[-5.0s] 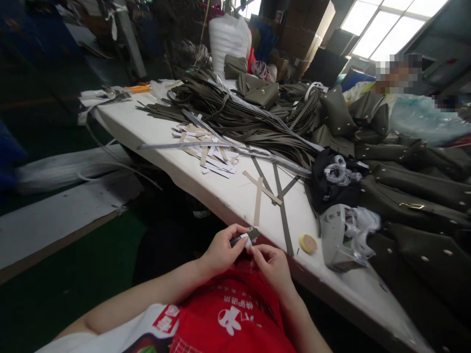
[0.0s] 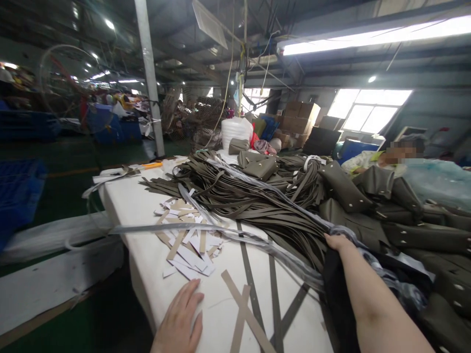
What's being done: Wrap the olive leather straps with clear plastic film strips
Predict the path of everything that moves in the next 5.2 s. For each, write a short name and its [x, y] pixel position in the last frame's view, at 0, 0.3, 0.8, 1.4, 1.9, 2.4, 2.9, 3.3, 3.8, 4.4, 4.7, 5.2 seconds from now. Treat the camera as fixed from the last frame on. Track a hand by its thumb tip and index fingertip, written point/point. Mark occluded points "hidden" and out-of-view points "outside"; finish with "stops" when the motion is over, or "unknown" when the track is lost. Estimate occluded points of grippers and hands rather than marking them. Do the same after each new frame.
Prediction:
olive strap in clear film: [217, 230] [217, 230] [217, 230] [189, 248] [167, 260] hidden outside outside outside hidden outside hidden
black cloth bag: [348, 291] [349, 300] [379, 334] stops
left hand: [196, 314]/[202, 299] [198, 313]/[202, 299] [202, 311]/[204, 299] [199, 315]/[203, 303] outside outside outside outside outside outside outside outside

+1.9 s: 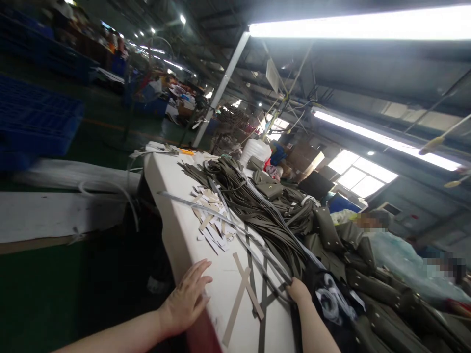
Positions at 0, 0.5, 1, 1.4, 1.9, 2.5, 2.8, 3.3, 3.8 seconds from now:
olive strap in clear film: [232, 225] [239, 242] [160, 229] [189, 308] [166, 309] [182, 320] [184, 323] [229, 321] [209, 321]
left hand: [202, 293]/[210, 283] [207, 334]/[211, 288] [139, 209]/[151, 217] [176, 297]/[181, 325] [163, 327]/[157, 337] [185, 313]/[171, 348] [197, 306]/[197, 330] [215, 316]/[215, 331] [215, 293]/[208, 347]
right hand: [287, 286]/[288, 285] [268, 252]/[267, 253] [223, 298]/[225, 309] [197, 263]/[195, 260] [195, 270]/[183, 286] [204, 293]/[189, 329] [186, 332]/[184, 314] [229, 325]/outside [186, 345]/[177, 343]

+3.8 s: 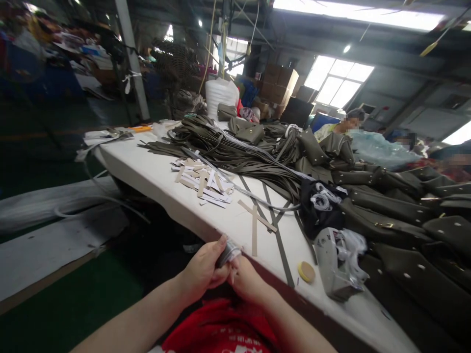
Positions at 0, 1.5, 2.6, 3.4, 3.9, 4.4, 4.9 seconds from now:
olive strap in clear film: [229, 253] [220, 243] [224, 237] [233, 265] [227, 324] [231, 312] hidden
left hand: [224, 235]/[235, 267] [210, 227]/[231, 244] [239, 249]/[229, 251] [225, 239]/[236, 253] [235, 296]/[239, 304] [233, 300]/[240, 307] unknown
right hand: [221, 272]/[215, 273] [208, 281]/[205, 292] [235, 266]/[235, 270] [237, 261]/[232, 260] [245, 271]/[244, 280] [251, 237]/[247, 232] [227, 197]/[227, 193]

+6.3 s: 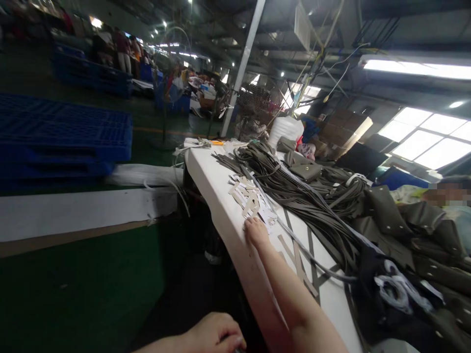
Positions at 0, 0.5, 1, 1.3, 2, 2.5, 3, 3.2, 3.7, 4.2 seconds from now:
white paper strip: [254, 220] [275, 278] [259, 344] [252, 352] outside [261, 340] [261, 343] outside [270, 352] outside
left hand: [241, 342]/[247, 352] [247, 324]/[245, 341] [257, 323]/[254, 343] [257, 338]/outside outside [261, 344]/outside outside/[257, 342] outside/[256, 347] [279, 347]/[268, 341] outside
right hand: [248, 226]/[244, 224] [287, 279]/[281, 272] outside outside [263, 340]/[257, 352] [265, 335]/[264, 352] [259, 347]/[262, 351] [259, 351]/outside outside outside

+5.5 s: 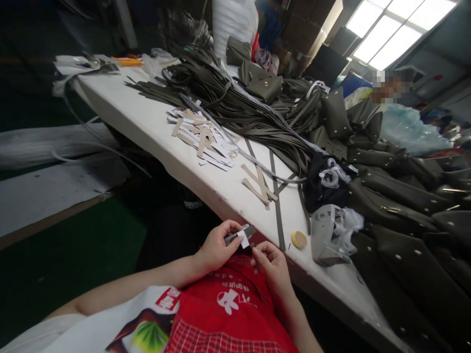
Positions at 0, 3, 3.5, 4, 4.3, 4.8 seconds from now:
olive strap in clear film: [239, 236] [330, 172] hidden hidden hidden hidden
olive strap in clear film: [254, 162] [254, 162] [254, 162] [254, 162] [254, 162] [243, 148]
black cloth bag: [327, 182] [327, 182] [317, 180] [322, 177] stops
left hand: [243, 237]/[242, 232] [234, 189]/[232, 183] [234, 181]/[230, 175] [231, 183]/[230, 177] [233, 183]/[233, 177] [235, 183]/[234, 177]
right hand: [254, 248]/[256, 256] [331, 166]/[332, 167] [312, 158]/[314, 159] unknown

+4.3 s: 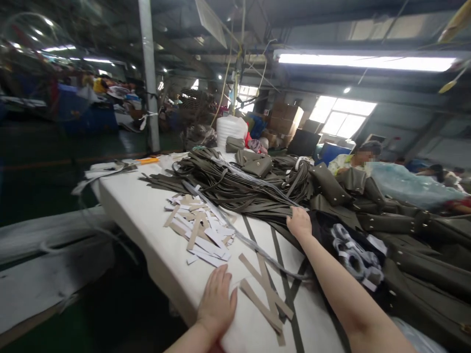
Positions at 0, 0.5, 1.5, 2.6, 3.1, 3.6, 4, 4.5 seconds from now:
olive strap in clear film: [247, 241] [240, 239] [273, 235] hidden hidden outside outside hidden
right hand: [290, 218]/[292, 208] [245, 236]/[248, 232] [303, 242]/[303, 254] [347, 238]/[309, 262] outside outside outside outside

